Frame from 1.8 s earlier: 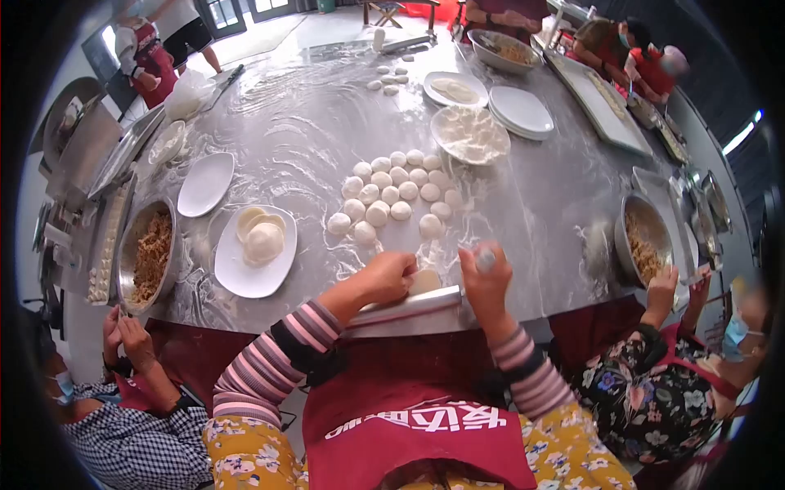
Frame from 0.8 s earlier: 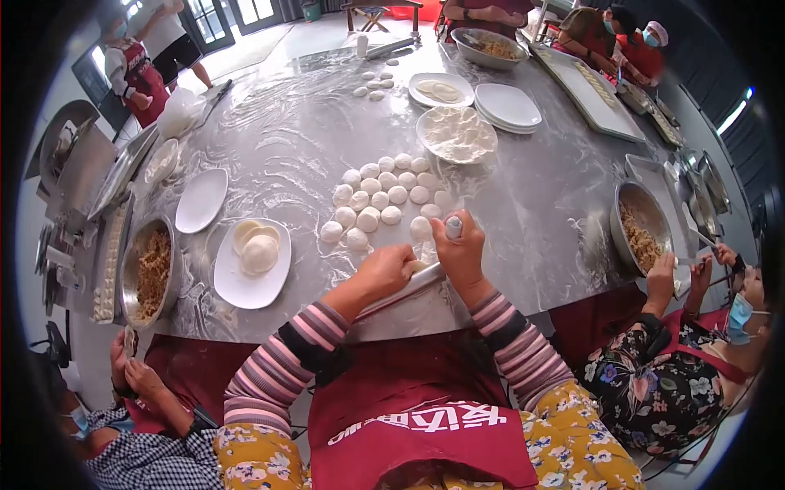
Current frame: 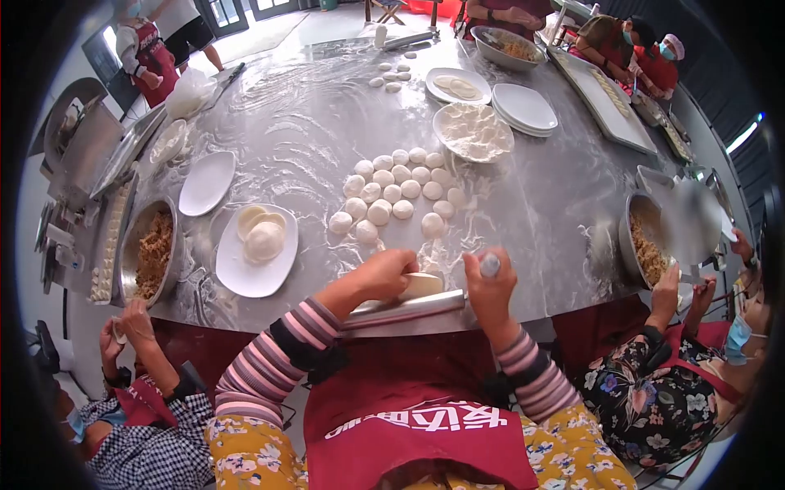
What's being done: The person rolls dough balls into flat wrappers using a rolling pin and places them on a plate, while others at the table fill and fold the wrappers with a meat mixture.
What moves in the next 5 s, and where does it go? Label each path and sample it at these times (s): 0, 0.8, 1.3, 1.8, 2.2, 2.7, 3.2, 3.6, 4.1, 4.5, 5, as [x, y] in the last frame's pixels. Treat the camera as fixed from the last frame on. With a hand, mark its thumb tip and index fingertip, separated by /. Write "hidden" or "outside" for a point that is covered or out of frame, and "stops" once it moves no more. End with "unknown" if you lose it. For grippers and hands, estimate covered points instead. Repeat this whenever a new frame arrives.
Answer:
metal rolling pin with upright handle: [420, 307] [406, 299] [418, 261] [417, 267] [414, 274] [417, 289] [418, 286] [416, 300] [420, 310] [420, 314] [420, 305]
white squarish plate: [725, 253] [725, 253] [589, 217] [540, 227] stops
white dough piece: [421, 285] [276, 240] [285, 248] stops
white dough piece: [432, 224] [432, 224] [432, 224] [432, 224] [431, 222] [418, 270] [417, 275] [417, 279] [420, 284] stops
left hand: [412, 276]/[411, 271] [311, 257]/[302, 234] [393, 292]/[409, 272] [392, 294]/[408, 270] [429, 231]/[425, 220] [416, 267]/[412, 260] [413, 266]/[409, 264] [408, 268]/[407, 265] [411, 274]/[406, 272] [409, 277]/[405, 275] [413, 278]/[410, 278]
right hand: [466, 253]/[480, 259] [456, 242]/[472, 237] [591, 249]/[595, 233] [554, 273]/[551, 255] [458, 245]/[466, 221] [459, 244]/[471, 248] [455, 232]/[471, 234] [459, 240]/[477, 238] [466, 256]/[483, 257] [467, 260]/[483, 259] [467, 251]/[482, 253]

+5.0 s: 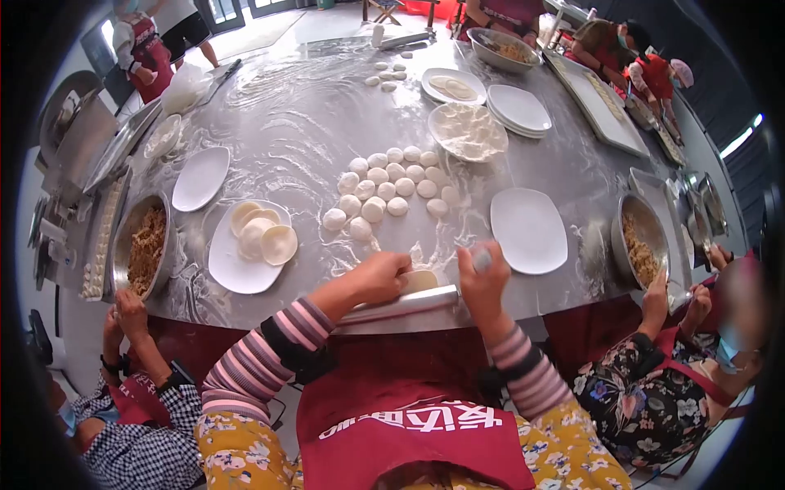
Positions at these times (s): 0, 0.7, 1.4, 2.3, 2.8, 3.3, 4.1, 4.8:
metal rolling pin with upright handle: [413, 303] [414, 286] [419, 319] [411, 291] [410, 307] [412, 284] [413, 287] [411, 311]
white dough piece: [420, 282] [419, 266] [450, 252] [511, 202] stops
white dough piece: [437, 207] [437, 207] [437, 207] [409, 275] [415, 287] [416, 280] [418, 268] [416, 282]
left hand: [406, 276]/[403, 276] [408, 263]/[409, 261] [457, 239]/[453, 237] [405, 268]/[400, 266] [409, 273]/[405, 271] stops
right hand: [460, 249]/[475, 251] [448, 224]/[464, 227] [463, 284]/[482, 284] [450, 237]/[466, 238] [460, 254]/[475, 258] [449, 227]/[464, 230] [450, 231]/[466, 231] [460, 255]/[477, 256]

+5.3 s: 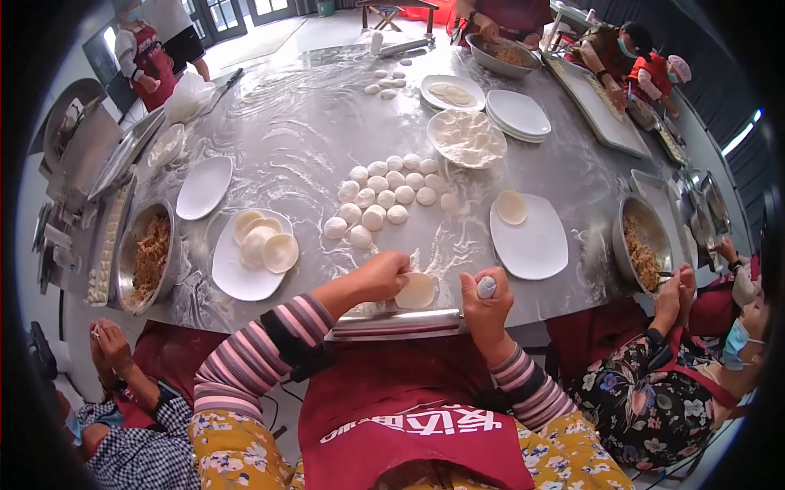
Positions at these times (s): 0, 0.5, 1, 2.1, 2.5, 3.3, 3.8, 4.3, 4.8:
metal rolling pin with upright handle: [411, 323] [411, 322] [412, 325] [420, 293] [420, 293] [414, 297] [413, 316] [413, 289] [409, 288]
white dough piece: [415, 290] [410, 293] [439, 275] [519, 226] [546, 230] [518, 238] stops
white dough piece: [449, 202] [449, 202] [449, 202] [415, 263] [415, 263] [416, 284] [417, 296] hidden hidden
left hand: [409, 278]/[406, 278] [405, 281]/[404, 280] [450, 257]/[445, 253] [417, 272]/[407, 267] [417, 272]/[408, 268] [415, 277]/[412, 273] [409, 279]/[409, 276] [410, 274]/[407, 273] [409, 274]/[403, 271]
right hand: [462, 268]/[478, 270] [461, 273]/[478, 274] [460, 297]/[481, 294] [522, 228]/[537, 225] [547, 215]/[551, 213] [450, 250]/[460, 256] [456, 265]/[475, 265] [445, 235]/[464, 231] [441, 232]/[460, 230]

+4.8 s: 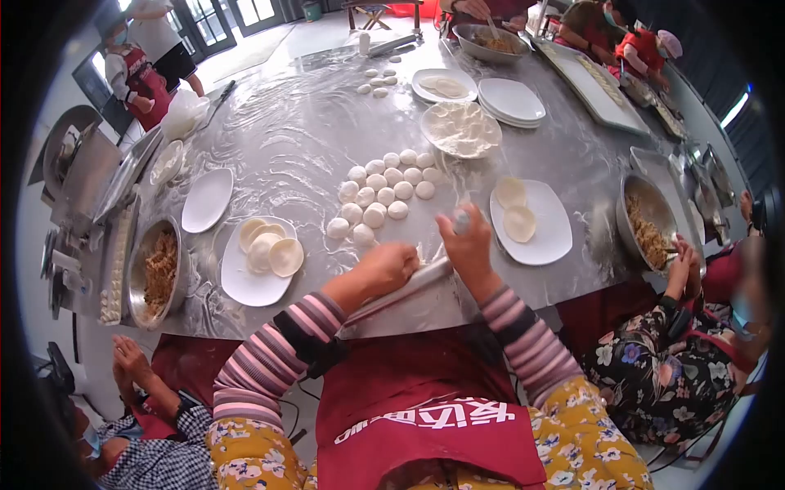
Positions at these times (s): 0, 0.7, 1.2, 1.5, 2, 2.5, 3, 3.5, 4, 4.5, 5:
metal rolling pin with upright handle: [415, 282] [416, 304] [421, 294] [419, 318] [415, 315] [417, 317] [414, 294] [413, 295] [416, 308] [416, 301] [415, 289]
white dough piece: hidden [419, 282] [420, 275] [414, 287] [416, 288] [525, 210] stops
white dough piece: [424, 190] [424, 190] [424, 190] [424, 190] [424, 190] [428, 189] [403, 275] [406, 280] [416, 283] [420, 279] [419, 268]
left hand: [413, 267]/[407, 265] [407, 280]/[406, 278] [410, 276]/[410, 274] [404, 273]/[406, 271] [422, 271]/[418, 268] [432, 208]/[440, 193] [406, 267]/[401, 264] [405, 270]/[401, 268] [406, 276]/[400, 272] stops
right hand: [440, 224]/[459, 220] [459, 250]/[477, 249] [454, 238]/[473, 238] [464, 266]/[482, 265] [461, 269]/[481, 266] [464, 279]/[485, 274] [450, 240]/[469, 239] [449, 238]/[466, 234] [457, 252]/[476, 246] [453, 244]/[473, 241] [448, 231]/[465, 229]

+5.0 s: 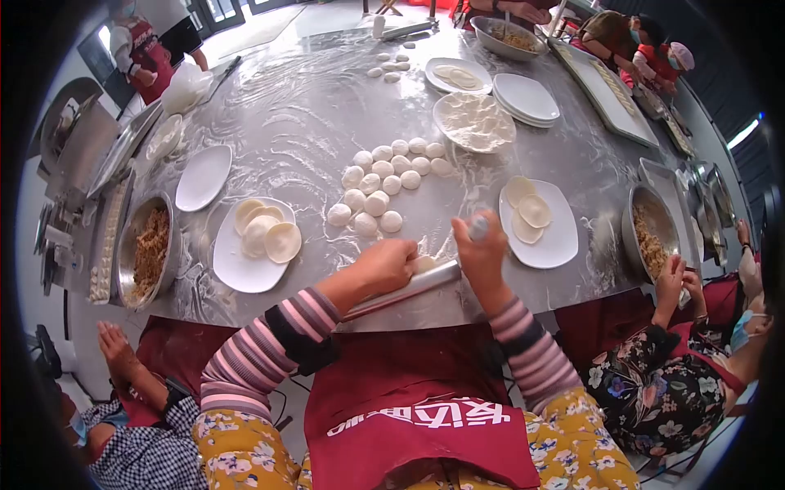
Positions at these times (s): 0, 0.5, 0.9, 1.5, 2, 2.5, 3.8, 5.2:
metal rolling pin with upright handle: [417, 284] [421, 279] [423, 288] [414, 274] [433, 311] [419, 313] [420, 302] [421, 276]
white dough piece: [423, 263] [425, 260] [424, 268] [410, 256] [512, 213] [519, 208] stops
white dough piece: [377, 203] [377, 203] [377, 203] [377, 203] [386, 234] [397, 266] [421, 279] [427, 254]
left hand: [414, 268]/[409, 266] [416, 267]/[412, 262] [414, 270]/[412, 266] [409, 262]/[406, 260] [470, 199]/[470, 185] [398, 248]/[399, 241] [409, 269]/[408, 265] [418, 260]/[415, 259]
right hand: [458, 227]/[476, 227] [459, 220]/[475, 224] [461, 232]/[480, 234] [447, 211]/[467, 211] [470, 271]/[492, 270] [468, 271]/[487, 274] [465, 246]/[484, 245] [453, 217]/[470, 217]

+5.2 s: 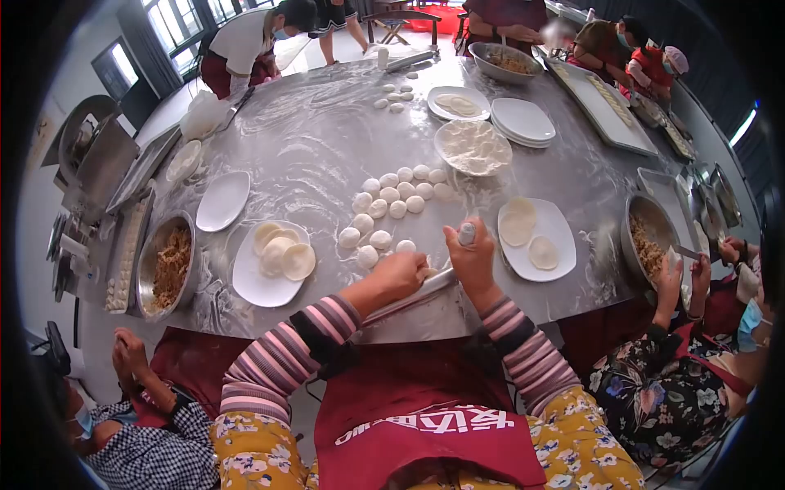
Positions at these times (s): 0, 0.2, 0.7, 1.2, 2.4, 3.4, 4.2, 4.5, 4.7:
metal rolling pin with upright handle: [423, 290] [419, 323] [422, 315] [422, 320] [421, 319] [419, 296] [421, 290] [421, 324] [422, 290]
white dough piece: [430, 272] [427, 288] [428, 294] [423, 297] [529, 234] stops
white dough piece: [406, 247] [406, 247] [406, 247] [406, 247] [414, 287] hidden hidden [418, 295] [425, 271]
right hand: [451, 236]/[467, 234] [467, 273]/[483, 273] [467, 262]/[484, 263] [466, 272]/[484, 271] [464, 275]/[481, 276] [456, 243]/[470, 243] [450, 234]/[466, 233] [470, 280]/[486, 278] [451, 235]/[466, 235]

